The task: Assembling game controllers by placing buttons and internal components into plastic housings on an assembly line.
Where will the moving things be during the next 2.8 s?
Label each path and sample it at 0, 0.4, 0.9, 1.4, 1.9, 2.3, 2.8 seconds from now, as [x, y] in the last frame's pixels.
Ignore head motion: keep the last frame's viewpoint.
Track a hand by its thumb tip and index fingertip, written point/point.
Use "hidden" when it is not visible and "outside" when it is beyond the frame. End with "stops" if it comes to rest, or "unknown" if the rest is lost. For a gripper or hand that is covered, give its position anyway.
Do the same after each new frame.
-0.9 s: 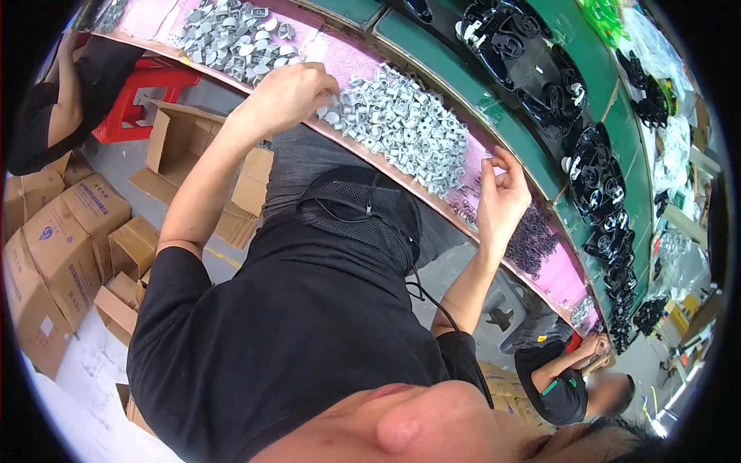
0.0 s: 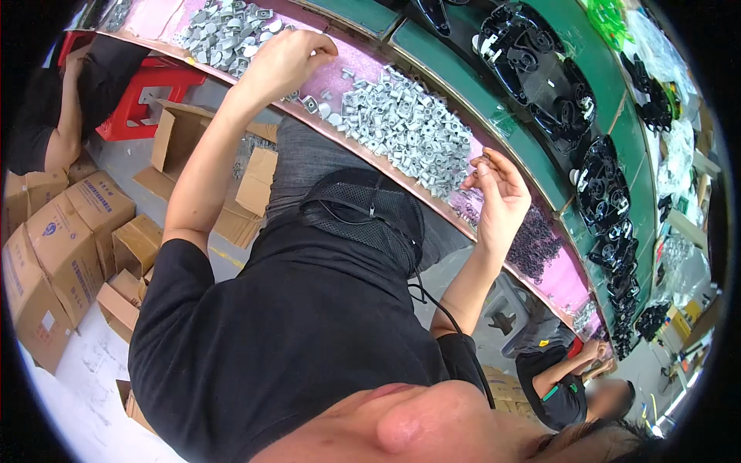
small grey plastic button: hidden [352, 77] [357, 76] [403, 114] [395, 107] [386, 115] [386, 116]
small dark metal spring: [477, 168] [471, 166] [459, 152] [414, 118] [416, 115] [415, 102] [393, 107]
left hand: [333, 55]/[332, 49] [352, 69]/[344, 62] [355, 75]/[364, 68] [389, 114]/[398, 103] [377, 113]/[390, 101] [375, 123]/[378, 113] [375, 122]/[378, 109]
right hand: [480, 165]/[485, 149] [477, 163]/[480, 145] [470, 151]/[470, 133] [418, 121]/[414, 106] [430, 113]/[427, 100] [424, 102]/[422, 87] [399, 103]/[401, 86]

